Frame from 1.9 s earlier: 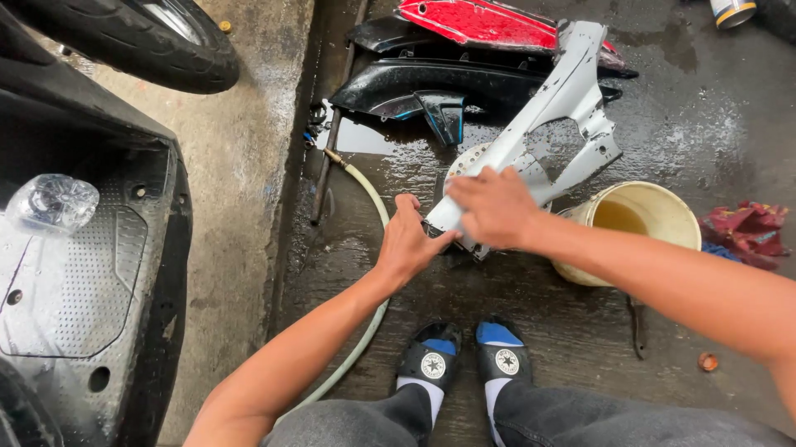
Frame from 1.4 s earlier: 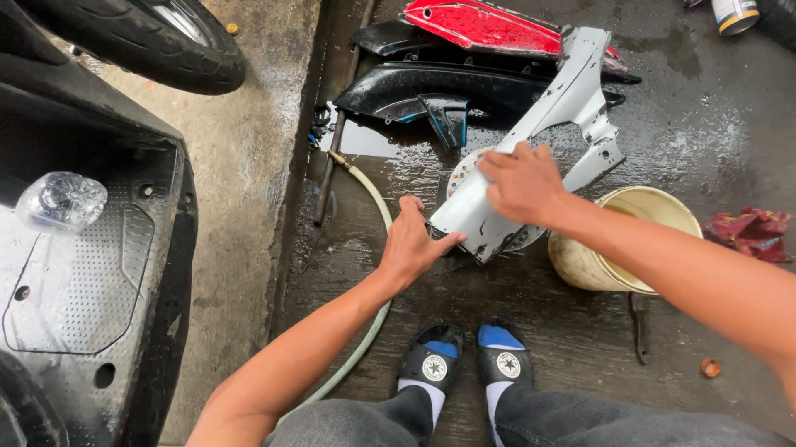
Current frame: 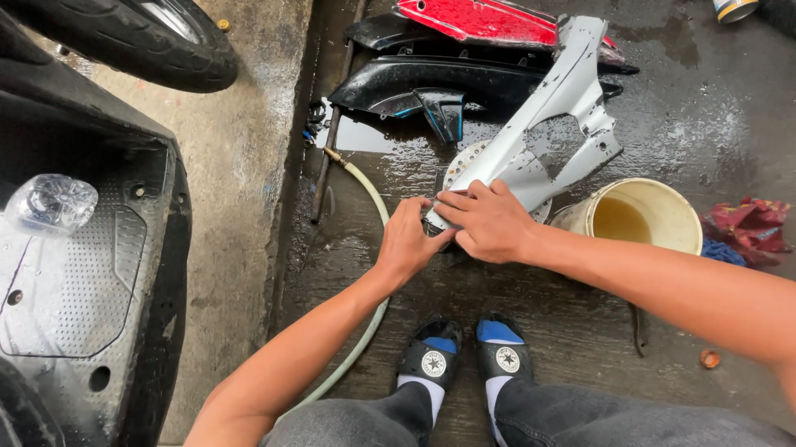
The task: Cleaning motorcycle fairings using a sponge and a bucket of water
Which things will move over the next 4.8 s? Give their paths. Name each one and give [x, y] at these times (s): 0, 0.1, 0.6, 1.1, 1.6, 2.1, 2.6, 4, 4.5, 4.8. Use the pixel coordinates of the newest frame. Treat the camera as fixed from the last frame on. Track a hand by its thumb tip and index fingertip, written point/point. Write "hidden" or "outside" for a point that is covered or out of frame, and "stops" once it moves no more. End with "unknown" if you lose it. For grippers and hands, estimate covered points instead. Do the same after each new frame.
right hand: [466, 227]/[441, 201] [474, 213]/[442, 190] [482, 201]/[457, 184] [511, 174]/[501, 160] [520, 168]/[513, 156] [506, 200]/[484, 174] [498, 193]/[478, 172] [477, 207]/[453, 191] [499, 178]/[487, 166] [494, 232]/[457, 222]

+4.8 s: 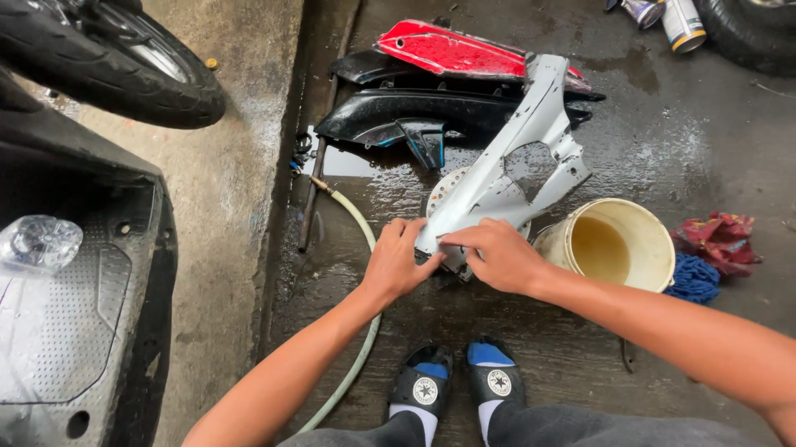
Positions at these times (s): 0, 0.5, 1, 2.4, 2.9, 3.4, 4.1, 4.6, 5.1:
reddish-brown sanding pad: hidden [492, 208] [447, 202] [461, 190] [551, 250] [443, 220] [413, 229] [454, 223] [494, 213]
left hand: [440, 259]/[423, 223] [485, 183]/[493, 186] [469, 179]/[469, 182] [482, 186]/[477, 191] [570, 248]/[565, 253] [454, 189]/[459, 197] [407, 207]/[416, 205] [448, 209]/[440, 211] [459, 224]/[446, 211]
right hand: [476, 252]/[441, 243] [517, 202]/[501, 176] [589, 255]/[594, 258] [604, 184]/[598, 195] [593, 258]/[577, 264] [478, 191]/[471, 196] [486, 188]/[485, 183] [455, 235]/[459, 217] [495, 216]/[480, 191]

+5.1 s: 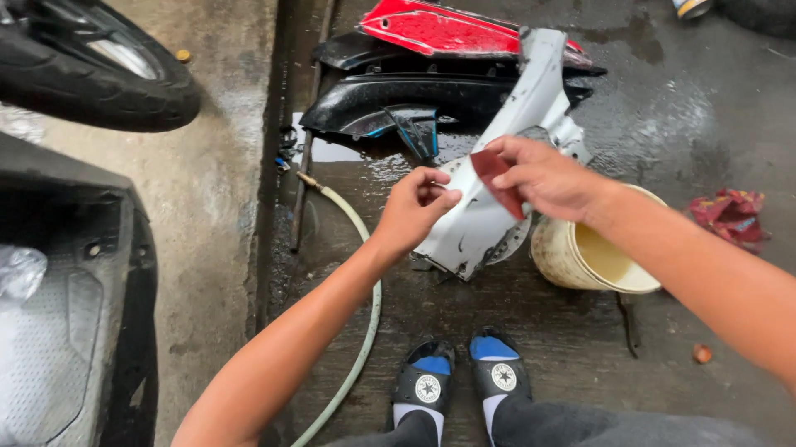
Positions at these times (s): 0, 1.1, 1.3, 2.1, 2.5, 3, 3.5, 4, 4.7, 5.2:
white motorcycle fairing: [495, 134] [495, 134] [495, 134] [495, 134] [495, 134] [452, 131] [464, 133] stops
reddish-brown sanding pad: [498, 181] [555, 196] [561, 200] [574, 210] [561, 151] hidden hidden hidden hidden hidden
left hand: [461, 196]/[447, 183] [550, 180]/[555, 182] [565, 186]/[567, 188] [566, 189]/[570, 192] [550, 146]/[547, 149] [403, 238]/[376, 199] [425, 247]/[396, 215] [424, 244]/[394, 214] [413, 241]/[376, 210] [414, 238]/[378, 212]
right hand: [498, 184]/[481, 160] [613, 207]/[596, 212] [592, 181]/[569, 182] [587, 178]/[571, 169] [567, 164]/[566, 148] [480, 153]/[452, 151] [463, 193]/[428, 192] [440, 205]/[415, 206] [416, 232]/[391, 232] [411, 235]/[394, 232]

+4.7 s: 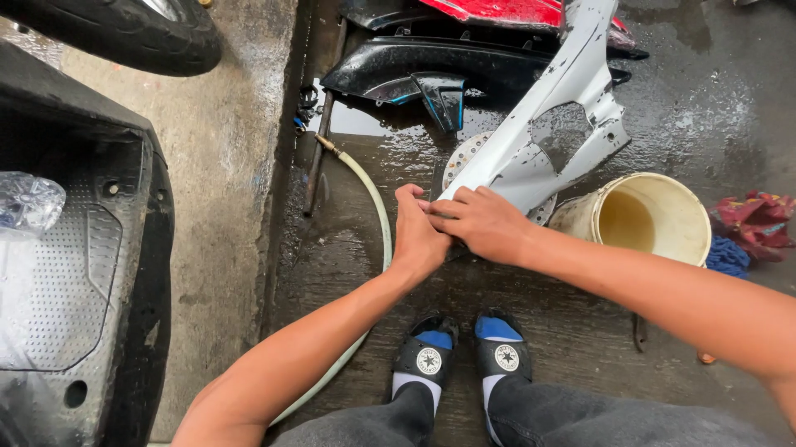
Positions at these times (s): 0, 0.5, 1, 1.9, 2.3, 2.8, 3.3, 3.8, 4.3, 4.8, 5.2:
white motorcycle fairing: [516, 124] [516, 122] [520, 126] [531, 115] [530, 117] [526, 121] stops
left hand: [455, 230]/[419, 194] [458, 228]/[421, 197] [466, 238]/[437, 201] [461, 242]/[434, 204] stops
right hand: [461, 221]/[434, 218] [455, 224]/[437, 218] [478, 211]/[450, 201] [532, 139]/[515, 142] [521, 152]/[509, 154] [517, 166]/[493, 169] [496, 181]/[473, 182] [477, 182]/[455, 183] [468, 208]/[447, 201] [472, 213]/[450, 206] [475, 206]/[451, 194]

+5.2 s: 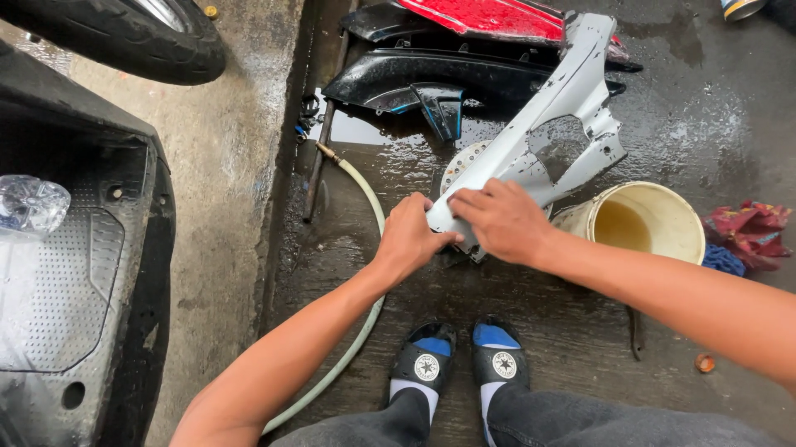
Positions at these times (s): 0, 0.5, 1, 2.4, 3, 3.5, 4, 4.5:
right hand: [472, 212]/[449, 200] [458, 212]/[439, 202] [482, 183]/[458, 176] [475, 188]/[457, 185] [518, 156]/[494, 151] [488, 180]/[464, 181] [530, 144]/[502, 141] [498, 185]/[470, 183]

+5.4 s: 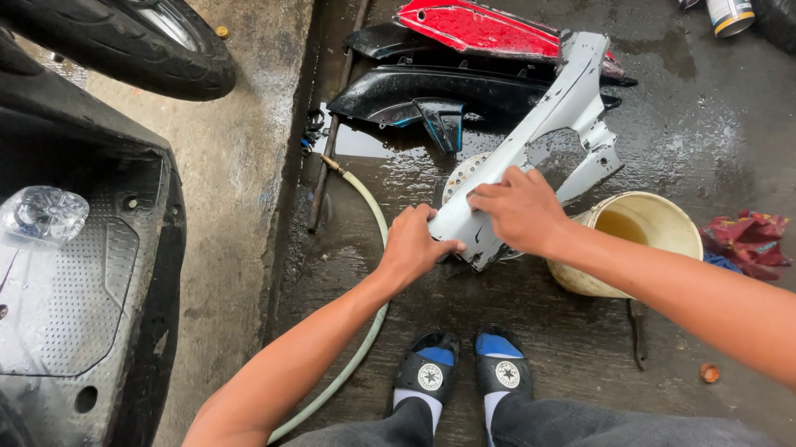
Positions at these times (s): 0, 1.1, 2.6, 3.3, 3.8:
right hand: [495, 201]/[471, 203] [483, 217]/[457, 213] [457, 207]/[441, 204] [484, 188]/[455, 190] [474, 217]/[442, 217]

